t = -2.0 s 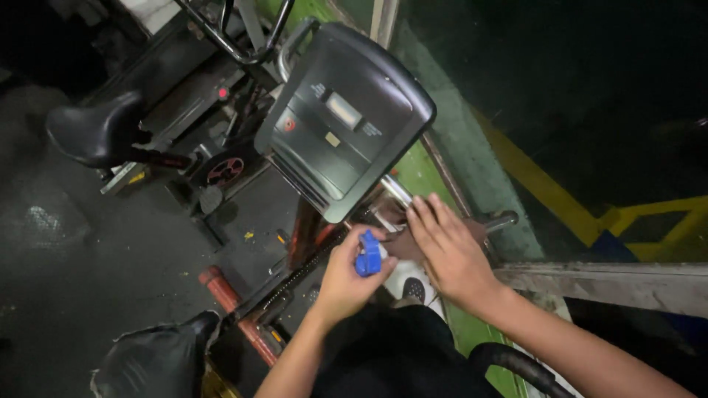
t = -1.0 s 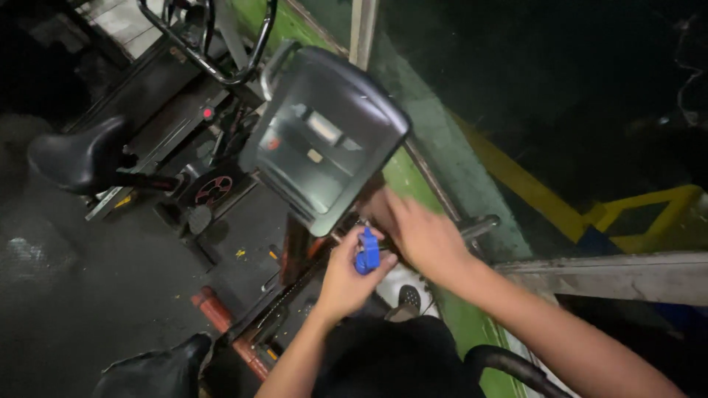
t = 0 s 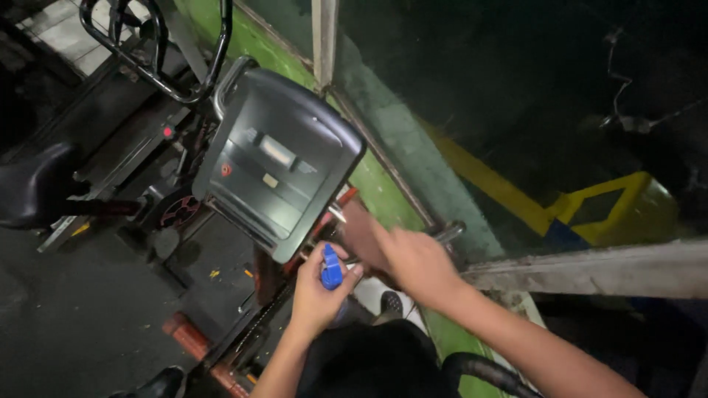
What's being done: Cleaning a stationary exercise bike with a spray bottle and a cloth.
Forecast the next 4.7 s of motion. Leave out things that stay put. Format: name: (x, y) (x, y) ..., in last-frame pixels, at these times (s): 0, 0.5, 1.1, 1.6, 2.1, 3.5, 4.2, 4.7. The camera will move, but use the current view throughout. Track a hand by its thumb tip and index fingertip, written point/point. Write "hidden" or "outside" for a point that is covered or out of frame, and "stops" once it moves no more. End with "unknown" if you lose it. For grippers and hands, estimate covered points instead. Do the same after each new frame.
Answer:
spray bottle with blue trigger: (332, 270) (322, 275) (339, 261) (334, 277) (319, 312) (344, 308) (363, 302) (339, 306)
brown cleaning cloth: (363, 234) (366, 252) (433, 242) (440, 219) (532, 203) (472, 259) (420, 297) (389, 297)
left hand: (361, 271)/(345, 260) (351, 273)/(337, 264) (367, 261)/(350, 249) (365, 274)/(347, 264) (349, 305)/(331, 296) (373, 315)/(361, 285) (383, 305)/(384, 267) (354, 313)/(354, 281)
right hand: (388, 254)/(377, 225) (339, 219)/(351, 199) (436, 250)/(433, 233) (443, 224)/(444, 215) (532, 225)/(528, 220) (488, 254)/(481, 248) (428, 266)/(407, 272) (422, 284)/(413, 279)

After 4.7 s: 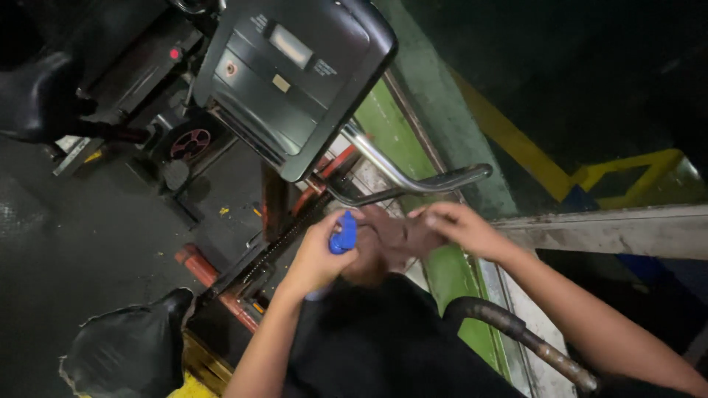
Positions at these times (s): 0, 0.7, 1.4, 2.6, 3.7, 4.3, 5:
spray bottle with blue trigger: (340, 241) (385, 232) (354, 263) (420, 231) (376, 203) (401, 204) (494, 260)
brown cleaning cloth: (393, 238) (344, 224) (385, 273) (353, 227) (340, 243) (344, 230) (379, 208)
left hand: (355, 248)/(356, 217) (396, 258)/(364, 182) (367, 249)/(382, 238) (384, 241)/(394, 231) (330, 258)/(344, 245) (347, 216)/(364, 205) (404, 249)/(411, 238)
right hand: (428, 229)/(419, 225) (372, 255)/(368, 215) (358, 273)/(348, 230) (380, 252)/(381, 210) (336, 227)/(336, 203) (360, 198)/(364, 184) (473, 263)/(465, 231)

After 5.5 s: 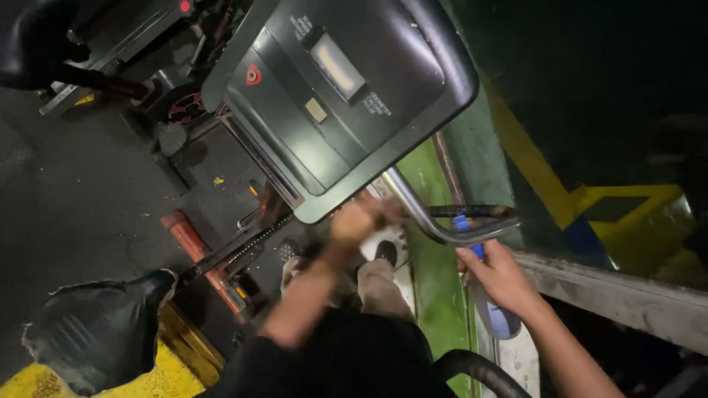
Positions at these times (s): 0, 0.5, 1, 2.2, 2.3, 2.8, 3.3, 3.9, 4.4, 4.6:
spray bottle with blue trigger: (487, 282) (482, 280) (480, 298) (467, 279) (470, 284) (470, 295) (459, 291) (464, 300) (467, 300) (474, 294)
brown cleaning cloth: (378, 210) (468, 204) hidden hidden hidden (346, 220) (384, 232) (342, 198) (403, 214) (449, 208)
left hand: (399, 219)/(400, 209) (451, 215)/(454, 192) (367, 205)/(366, 207) (352, 204)/(355, 202) (346, 205)/(349, 205) (328, 208)/(333, 213) (358, 214)/(390, 234) (339, 195)/(354, 202) (413, 227)/(411, 220) (454, 224)/(454, 212)
right hand: (460, 250)/(462, 247) (462, 243)/(459, 248) (438, 252)/(434, 245) (449, 243)/(445, 257) (452, 245)/(449, 263) (449, 257)/(447, 271) (443, 255)/(437, 261) (450, 263)/(444, 256) (455, 261)/(451, 261) (462, 254)/(458, 259)

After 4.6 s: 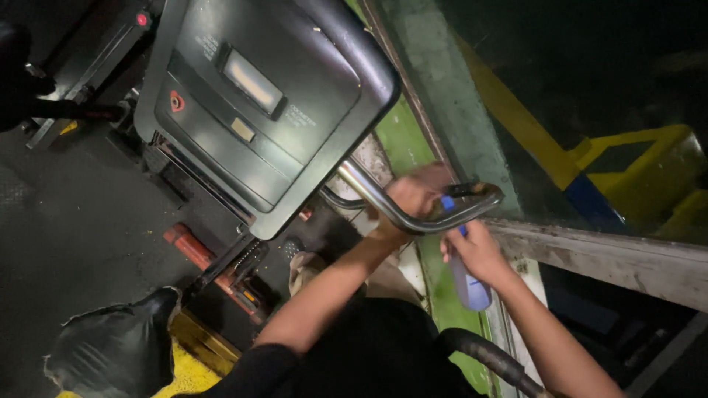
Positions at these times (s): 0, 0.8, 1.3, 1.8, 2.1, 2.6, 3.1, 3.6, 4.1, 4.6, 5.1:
spray bottle with blue trigger: (465, 265) (479, 264) (483, 269) (479, 270) (483, 269) (493, 274) (481, 361) (418, 395) outside outside outside
brown cleaning cloth: (427, 182) (436, 186) (358, 195) (338, 200) (356, 195) (409, 180) (354, 253) (345, 345) (385, 377) outside outside
left hand: (434, 197)/(432, 185) (436, 200)/(432, 188) (356, 211)/(349, 200) (333, 184)/(329, 182) (314, 194)/(314, 198) (428, 177)/(432, 175) (346, 248)/(349, 258) (298, 354)/(334, 334) (348, 385)/(373, 330) (358, 384)/(386, 378) (359, 396)/(370, 389)
right hand: (448, 226)/(445, 232) (463, 225)/(459, 222) (460, 237)/(456, 230) (457, 232)/(453, 227) (461, 231)/(454, 222) (467, 249)/(464, 236) (448, 370)/(471, 308) (385, 374)/(417, 345) outside outside outside

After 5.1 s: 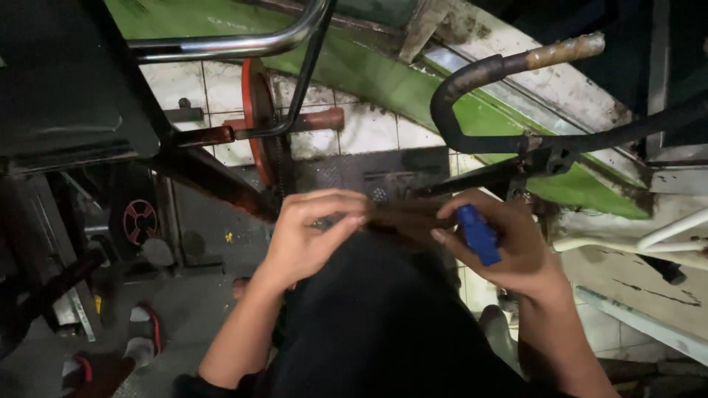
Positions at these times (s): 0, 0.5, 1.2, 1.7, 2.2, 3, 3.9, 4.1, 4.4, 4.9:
spray bottle with blue trigger: (476, 235) (454, 258) (467, 246) (465, 234) (445, 233) (521, 230) (524, 231) (527, 229) (506, 232) (412, 240)
brown cleaning cloth: (400, 221) (394, 232) (392, 234) (395, 233) (383, 238) (408, 223) (418, 235) (416, 235) (378, 238) (380, 230)
left hand: (358, 218)/(362, 206) (341, 244)/(353, 236) (346, 251)/(352, 238) (355, 239)/(356, 218) (377, 253)/(371, 215) (349, 246)/(344, 240) (348, 278)/(353, 270) (348, 276)/(353, 267) (307, 244)/(287, 221) (376, 236)/(374, 209)
right hand: (438, 238)/(444, 215) (444, 266)/(439, 237) (438, 258)/(444, 238) (432, 243)/(433, 217) (402, 244)/(405, 225) (480, 228)/(479, 211) (480, 227)/(491, 216) (482, 224)/(496, 215) (465, 227)/(470, 209) (386, 260)/(380, 219)

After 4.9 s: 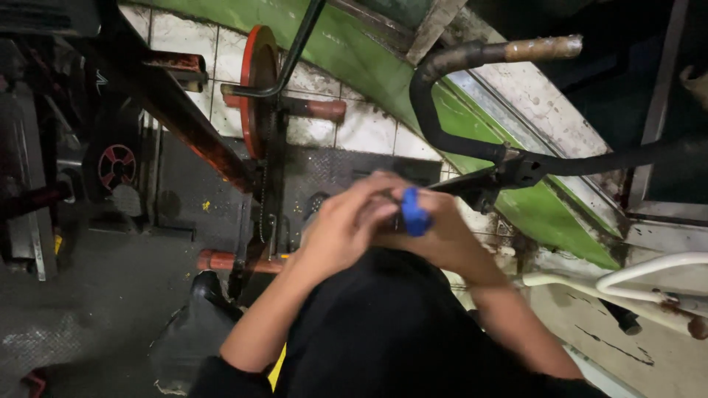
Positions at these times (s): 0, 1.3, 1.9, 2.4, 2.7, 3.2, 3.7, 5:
spray bottle with blue trigger: (413, 212) (431, 191) (342, 226) (330, 251) (318, 257) (234, 285) (269, 217) (284, 191)
brown cleaning cloth: (382, 199) (338, 192) (371, 245) (358, 225) (342, 217) (350, 186) (319, 165) (262, 101)
left hand: (378, 204)/(379, 176) (348, 218)/(356, 176) (366, 251)/(337, 205) (349, 266)/(343, 242) (336, 261)/(326, 252) (252, 278)/(247, 271) (269, 230)/(265, 215) (281, 178)/(265, 167)
right hand: (385, 229)/(384, 188) (396, 195)/(406, 198) (324, 218)/(323, 214) (344, 204)/(328, 211) (348, 204)/(344, 194) (351, 177)/(351, 169) (328, 149)/(326, 142) (256, 96)/(255, 89)

